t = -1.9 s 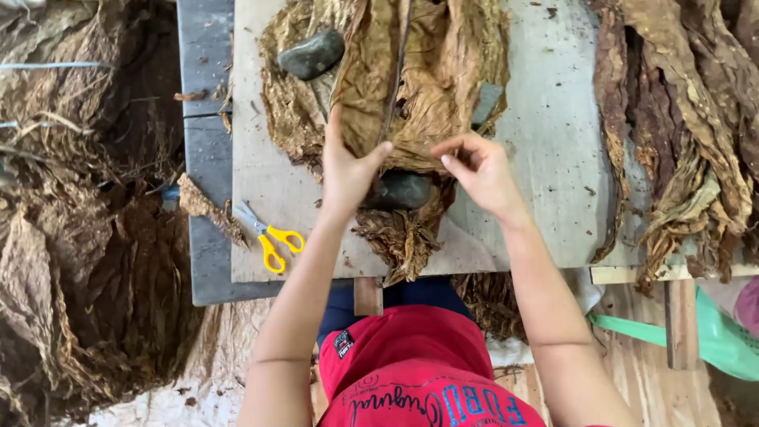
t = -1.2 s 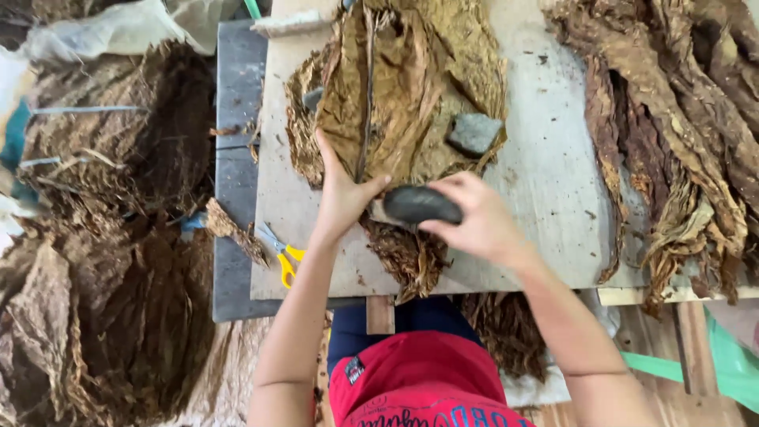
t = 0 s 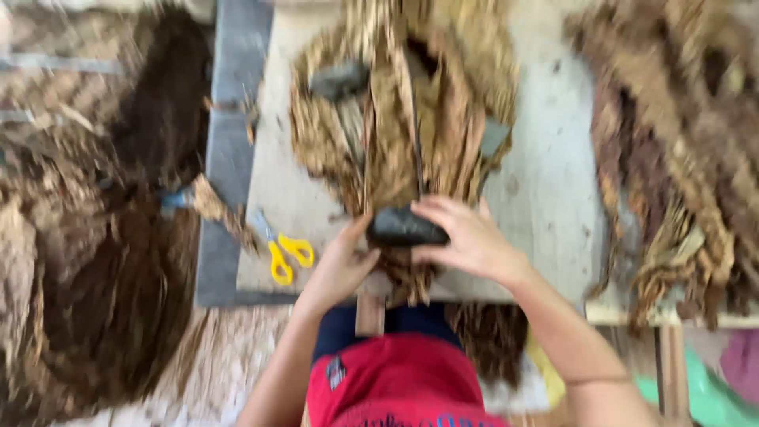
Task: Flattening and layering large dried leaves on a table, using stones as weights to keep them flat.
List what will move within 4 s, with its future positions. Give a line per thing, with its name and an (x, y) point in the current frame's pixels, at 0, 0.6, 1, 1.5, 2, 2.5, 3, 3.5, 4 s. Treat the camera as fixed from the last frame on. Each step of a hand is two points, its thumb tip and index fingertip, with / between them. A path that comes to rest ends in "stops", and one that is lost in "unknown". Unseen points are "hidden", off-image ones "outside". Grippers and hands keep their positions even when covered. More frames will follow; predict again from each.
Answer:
dark green oblong stone: (338, 79) (338, 79) (338, 79) (338, 79) (338, 79) (332, 86) (327, 91) (308, 27) (316, 109)
large dried leaf with a hole: (409, 130) (424, 122) (402, 123) (402, 101) (396, 122) (391, 118) (406, 126) (376, 126) (389, 124)
left hand: (377, 255)/(371, 214) (396, 78)/(393, 82) (406, 91)/(393, 75) (347, 92)/(351, 50) (361, 109)/(355, 84) (327, 130)/(334, 90) (407, 127)/(408, 116) (321, 126)/(330, 84) (319, 128)/(325, 69)
right hand: (406, 255)/(412, 208) outside/(437, 27) (374, 9)/(390, 18) (427, 51)/(464, 10) (422, 67)/(430, 16) (347, 138)/(349, 99) (330, 116)/(324, 77) (300, 34)/(308, 18) (310, 133)/(312, 82)

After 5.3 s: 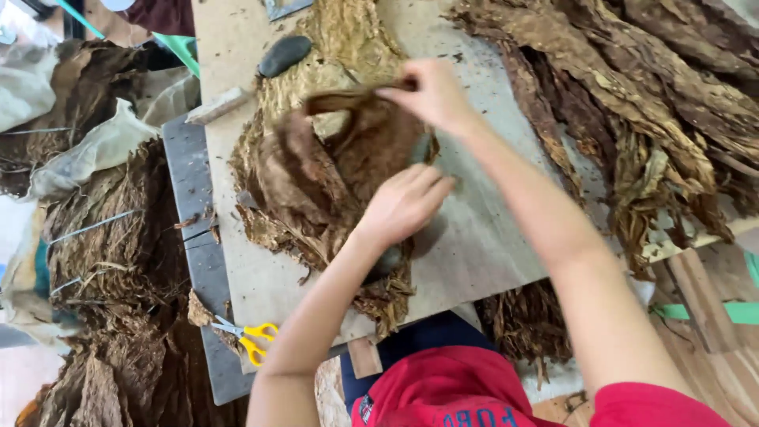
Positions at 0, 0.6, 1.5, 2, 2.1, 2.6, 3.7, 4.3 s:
angular gray stone: (421, 149) (443, 196) (374, 164) (365, 169) (365, 169) (373, 166) (415, 170) (415, 170)
large dried leaf with a hole: (344, 160) (336, 171) (334, 185) (342, 192) (340, 195) (348, 192) (336, 192) (322, 171)
left hand: (443, 192)/(449, 187) (426, 229)/(445, 169) (379, 193)/(364, 143) (436, 220)/(441, 195) (447, 223)/(448, 205) (375, 203)/(363, 148) (294, 216)/(238, 190) (235, 128)/(217, 109)
right hand: (376, 98)/(397, 93) (390, 107)/(384, 96) (422, 135)/(422, 130) (407, 153)/(412, 135) (418, 163)/(415, 156) (433, 198)/(419, 152) (420, 153)/(422, 139) (293, 57)/(281, 56)

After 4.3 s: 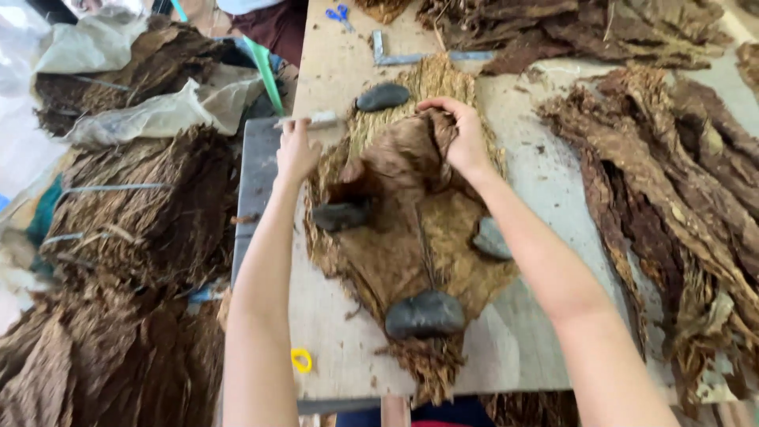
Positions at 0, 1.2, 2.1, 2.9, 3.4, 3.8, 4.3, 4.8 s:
smooth blue-gray oval stone: (382, 97) (382, 97) (394, 99) (357, 17) outside outside (389, 35) hidden
large dried leaf with a hole: (409, 213) (407, 211) (416, 218) (402, 164) (398, 154) (401, 157) (405, 159) (404, 169)
long whitish stone: (311, 121) (293, 122) stops
left hand: (320, 144)/(310, 123) (324, 145)/(311, 151) (401, 114)/(382, 95) (354, 38)/(352, 41) (354, 9)/outside (378, 17)/outside (389, 64)/(381, 14) unknown
right hand: (424, 106)/(415, 102) (466, 118)/(461, 113) (393, 134)/(392, 127) (411, 8)/(410, 8) outside outside outside unknown

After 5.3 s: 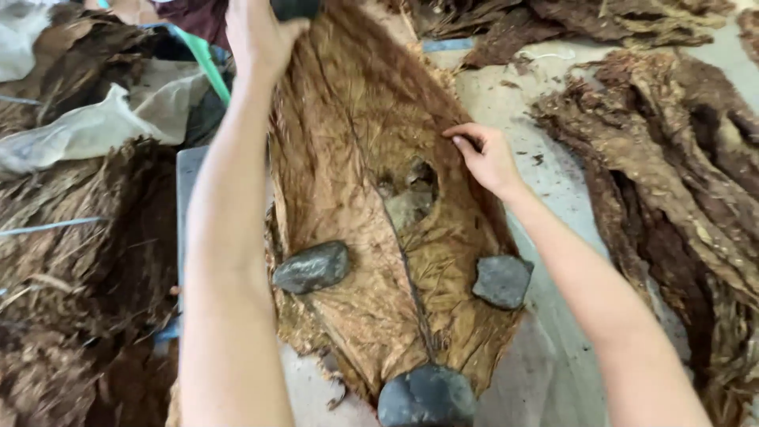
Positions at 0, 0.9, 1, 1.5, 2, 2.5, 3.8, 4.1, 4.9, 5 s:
dark green oblong stone: (312, 268) (312, 268) (312, 268) (312, 268) (312, 268) (309, 283) (282, 246) stops
angular gray stone: (503, 281) (503, 281) (503, 281) (503, 281) (503, 281) (503, 281) (499, 295) (502, 289) (439, 239) (446, 216)
large dried leaf with a hole: (385, 208) (374, 231) (379, 228) (382, 224) (384, 219) (391, 215) (372, 226) (362, 223) stops
right hand: (453, 139)/(441, 137) (461, 137)/(456, 130) (459, 137)/(455, 130) (462, 135)/(457, 128) (463, 134)/(456, 129) (336, 288)/(310, 242) (454, 167)/(461, 162) (445, 175)/(449, 168) (465, 173)/(477, 161) (467, 171)/(482, 158)

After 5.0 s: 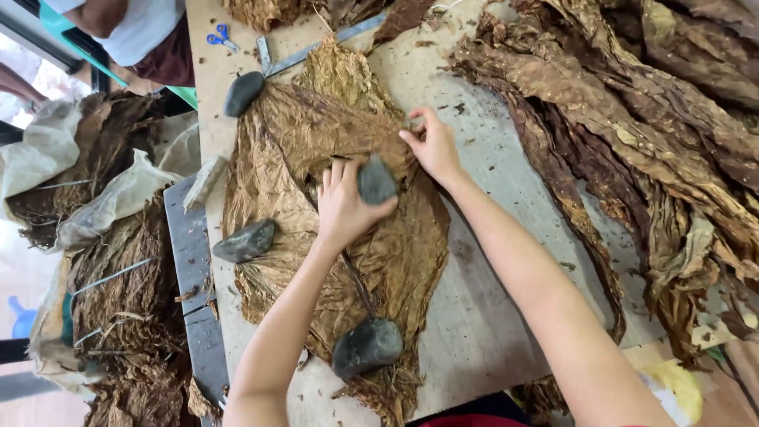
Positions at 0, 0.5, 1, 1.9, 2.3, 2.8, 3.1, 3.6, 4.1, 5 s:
large dark rounded stone: (366, 348) (366, 348) (366, 348) (371, 338) (365, 344) (383, 341) (367, 341) stops
angular gray stone: (377, 181) (397, 137) (385, 137) stops
long crumpled brown leaf: hidden hidden hidden hidden hidden hidden hidden (570, 163) (553, 145) (403, 290)
left hand: (395, 207)/(364, 163) (415, 168)/(379, 126) (344, 261)/(311, 227) (392, 359)/(356, 315) (380, 361)/(351, 323) (382, 351)/(372, 320) (359, 252)/(353, 223) (372, 253)/(357, 221) (369, 253)/(354, 218) (394, 261)/(387, 236)
right hand: (397, 134)/(408, 118) (415, 125)/(419, 115) (358, 267)/(365, 208) (433, 382)/(416, 333) (426, 401)/(428, 326) (423, 404)/(424, 342) (419, 399)/(423, 342) (579, 204)/(594, 175) (574, 172)/(578, 166) (398, 322)/(401, 308)

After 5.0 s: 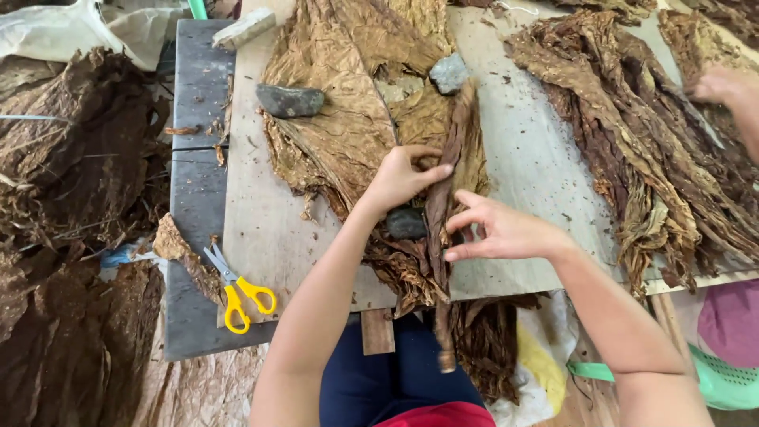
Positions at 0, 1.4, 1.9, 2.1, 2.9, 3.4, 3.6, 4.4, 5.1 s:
long crumpled brown leaf: (451, 196) (451, 154) (449, 143) (455, 154) (444, 146) (430, 177) (423, 168) (451, 52) (394, 136)
left hand: (452, 167)/(440, 151) (438, 137)/(428, 127) (412, 128)/(411, 130) (383, 117)/(399, 126) (383, 107)/(391, 102) (378, 100)/(377, 100) (357, 95)/(362, 114) (429, 161)/(435, 131) (390, 131)/(393, 133)
right hand: (450, 215)/(447, 210) (422, 161)/(428, 151) (470, 114)/(466, 120) (512, 100)/(500, 105) (427, 41)/(432, 64) (395, 81)/(393, 80) (397, 87)/(396, 90) outside (433, 179)/(446, 162)

